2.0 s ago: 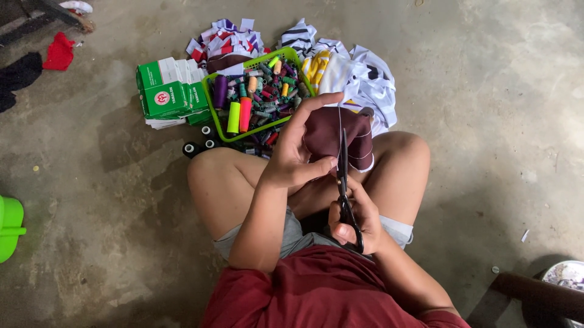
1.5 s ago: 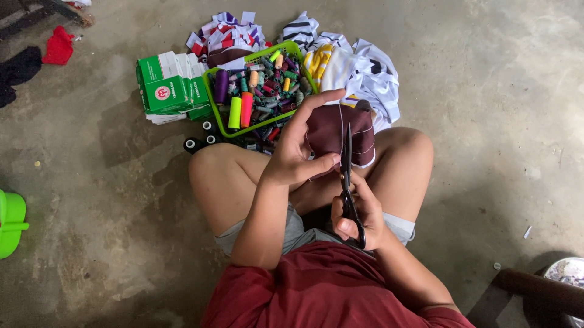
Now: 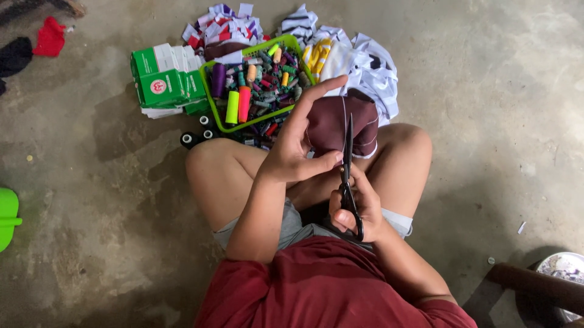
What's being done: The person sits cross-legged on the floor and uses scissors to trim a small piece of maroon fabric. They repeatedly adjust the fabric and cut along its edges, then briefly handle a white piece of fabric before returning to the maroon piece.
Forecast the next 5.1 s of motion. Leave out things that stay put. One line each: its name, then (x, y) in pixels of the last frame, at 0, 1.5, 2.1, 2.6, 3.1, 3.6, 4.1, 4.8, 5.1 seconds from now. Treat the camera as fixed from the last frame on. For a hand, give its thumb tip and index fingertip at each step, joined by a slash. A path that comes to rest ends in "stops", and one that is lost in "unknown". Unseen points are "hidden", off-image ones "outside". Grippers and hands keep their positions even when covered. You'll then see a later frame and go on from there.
black scissors: (347, 175) (347, 179) (346, 178) (346, 178) (346, 181) (341, 185) stops
maroon fabric piece with white edges: (340, 125) (343, 131) (342, 132) (339, 133) (337, 136) (320, 131) (321, 147) (331, 143) (332, 137)
left hand: (338, 153)/(334, 73) (336, 165)/(338, 81) (334, 165)/(337, 80) (334, 168)/(339, 88) (334, 149)/(343, 100) (334, 144)/(333, 104) (327, 132)/(334, 112) (335, 145)/(337, 109) (336, 152)/(340, 112)
right hand: (338, 215)/(339, 159) (338, 218)/(339, 164) (335, 214)/(340, 163) (334, 212)/(340, 166) (333, 213)/(338, 167) (331, 214)/(332, 170) stops

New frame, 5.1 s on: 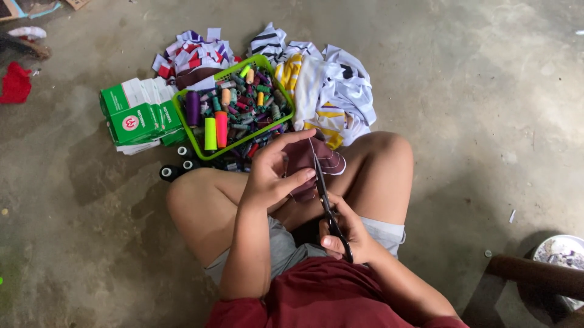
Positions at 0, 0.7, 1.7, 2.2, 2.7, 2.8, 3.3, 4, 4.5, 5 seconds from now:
black scissors: (325, 203) (327, 203) (331, 201) (332, 203) (333, 200) (333, 203) stops
left hand: (315, 176)/(313, 136) (314, 179)/(314, 141) (320, 176)/(315, 130) (320, 177)/(313, 127) (327, 182)/(318, 122) (325, 188)/(317, 129) (326, 192)/(320, 129) (321, 192)/(317, 132) (320, 171)/(326, 136) (319, 173)/(319, 134)

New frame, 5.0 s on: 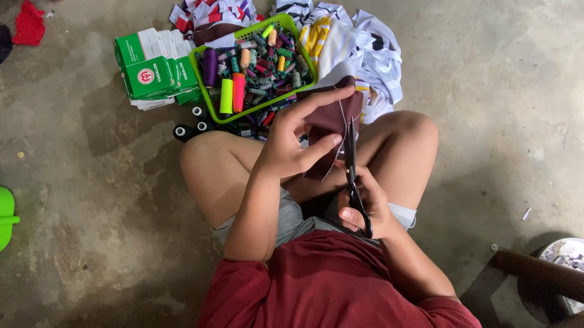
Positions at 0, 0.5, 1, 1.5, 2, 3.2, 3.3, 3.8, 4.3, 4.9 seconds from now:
black scissors: (352, 176) (347, 172) (345, 173) (345, 173) (347, 173) (400, 127) (386, 140) (371, 148) (359, 160) (358, 133)
maroon fabric piece with white edges: (332, 121) (331, 125) (328, 125) (330, 125) (334, 126) (345, 116) (343, 132) (335, 150) (324, 105) (325, 162)
left hand: (344, 136)/(351, 92) (344, 134)/(350, 95) (343, 133)/(353, 93) (343, 136)/(354, 95) (346, 137)/(358, 98) (322, 122)/(333, 114) (325, 129)/(338, 128) (322, 141)/(331, 117) (338, 99)/(344, 68) (319, 125)/(334, 129)
right hand: (341, 213)/(337, 162) (336, 210)/(333, 160) (334, 207)/(332, 159) (331, 206)/(333, 159) (332, 206)/(335, 161) (362, 154)/(373, 114) (369, 154)/(383, 113) (353, 167)/(365, 118) (360, 207)/(352, 143) (340, 153)/(359, 115)

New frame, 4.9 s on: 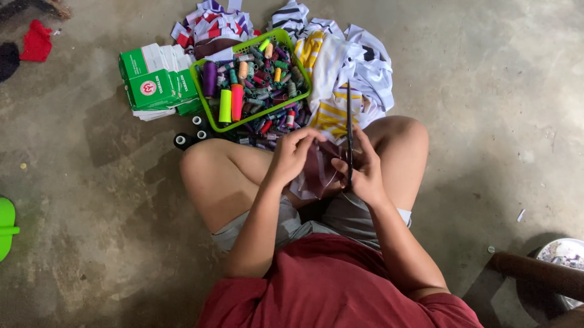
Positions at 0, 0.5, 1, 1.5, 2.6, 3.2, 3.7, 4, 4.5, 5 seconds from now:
black scissors: (349, 141) (357, 140) (344, 148) (345, 144) (346, 139) (389, 131) (373, 153) (366, 172) (367, 181) (356, 188)
maroon fabric piece with white edges: (318, 169) (322, 162) (321, 173) (321, 175) (320, 179) (321, 141) (330, 117) (326, 120) (327, 113) (331, 116)
left hand: (312, 134)/(326, 138) (317, 161)/(307, 132) (314, 163)/(305, 134) (321, 168)/(326, 160) (321, 162)/(330, 160) (341, 127)/(347, 109) (332, 108)/(338, 88) (329, 108)/(333, 80) (338, 118)/(341, 77) (336, 126)/(336, 75)
right hand: (333, 161)/(350, 124) (339, 168)/(359, 124) (337, 175)/(344, 135) (333, 174)/(346, 136) (338, 174)/(346, 125) (359, 155)/(402, 115) (359, 191)/(373, 137) (371, 210)/(366, 157) (373, 228)/(368, 170) (365, 238)/(352, 177)

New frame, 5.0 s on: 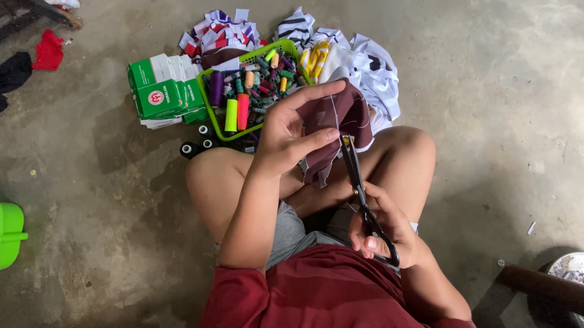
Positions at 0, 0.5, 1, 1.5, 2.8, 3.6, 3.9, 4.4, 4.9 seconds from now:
black scissors: (360, 194) (353, 192) (353, 194) (353, 194) (360, 182) (354, 138) (323, 154) (298, 160) (309, 172)
maroon fabric piece with white edges: (334, 122) (335, 135) (341, 140) (341, 138) (318, 135) (311, 144) (305, 166) stops
left hand: (339, 132)/(339, 82) (346, 157)/(350, 101) (348, 171)/(357, 104) (351, 175)/(354, 102) (311, 110)/(325, 95) (296, 135)/(305, 135) (330, 153)/(335, 162) (296, 150)/(297, 157) (311, 177)/(305, 181)
right hand: (368, 244)/(355, 183) (359, 241)/(349, 179) (354, 241)/(351, 178) (351, 237)/(350, 178) (361, 213)/(354, 167) (354, 171)/(355, 122) (320, 187)/(320, 179) (333, 174)/(344, 156) (339, 179)/(330, 161)

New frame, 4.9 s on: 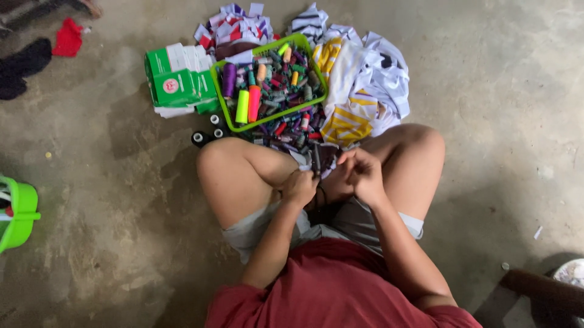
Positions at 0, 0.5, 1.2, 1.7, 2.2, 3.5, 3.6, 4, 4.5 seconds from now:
black scissors: (317, 173) (309, 191) (309, 191) (309, 191) (309, 191) (309, 191) (309, 191) (309, 191) (312, 184)
left hand: (319, 178)/(312, 182) (355, 205)/(343, 156) (370, 187)/(360, 158) (323, 216)/(331, 200) (298, 171)/(312, 175) (322, 118)/(320, 141) (318, 119)/(323, 140) (324, 126)/(318, 105) (323, 160)/(310, 159)
right hand: (347, 181)/(339, 162) (340, 242)/(305, 218) (323, 215)/(300, 181) (343, 175)/(335, 158) (345, 172)/(339, 191) (318, 164)/(311, 166) (319, 153)/(330, 132) (345, 146)/(324, 127) (311, 197)/(314, 184)

